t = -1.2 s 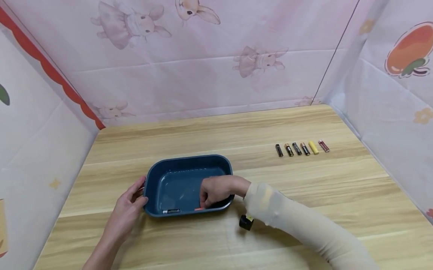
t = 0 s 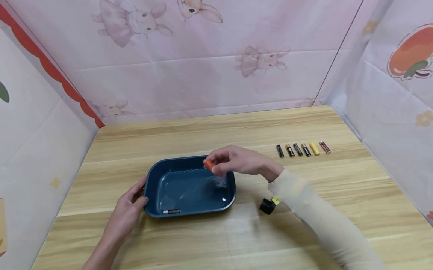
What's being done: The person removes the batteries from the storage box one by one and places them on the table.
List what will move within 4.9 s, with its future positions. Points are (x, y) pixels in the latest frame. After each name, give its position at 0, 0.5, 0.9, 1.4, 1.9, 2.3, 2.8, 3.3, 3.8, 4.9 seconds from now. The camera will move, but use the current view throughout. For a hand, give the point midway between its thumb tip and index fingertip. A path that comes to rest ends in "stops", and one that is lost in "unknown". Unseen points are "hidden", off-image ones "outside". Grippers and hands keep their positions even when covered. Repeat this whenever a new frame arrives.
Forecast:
orange battery: (209, 165) (251, 130) (270, 124) (273, 140) (273, 150) (270, 152) (268, 153) (270, 151) stops
right hand: (206, 169) (247, 138) (264, 131) (270, 146) (270, 155) (267, 156) (267, 158) (267, 158) (267, 157) (188, 191)

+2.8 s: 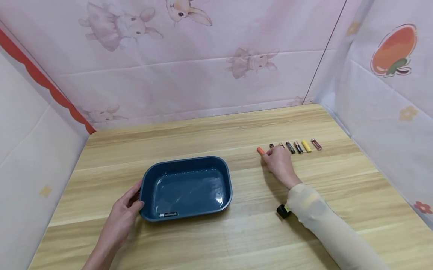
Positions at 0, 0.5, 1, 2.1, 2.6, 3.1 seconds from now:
right hand: (261, 157) (260, 157) (261, 156) (183, 193) (164, 216) (161, 217)

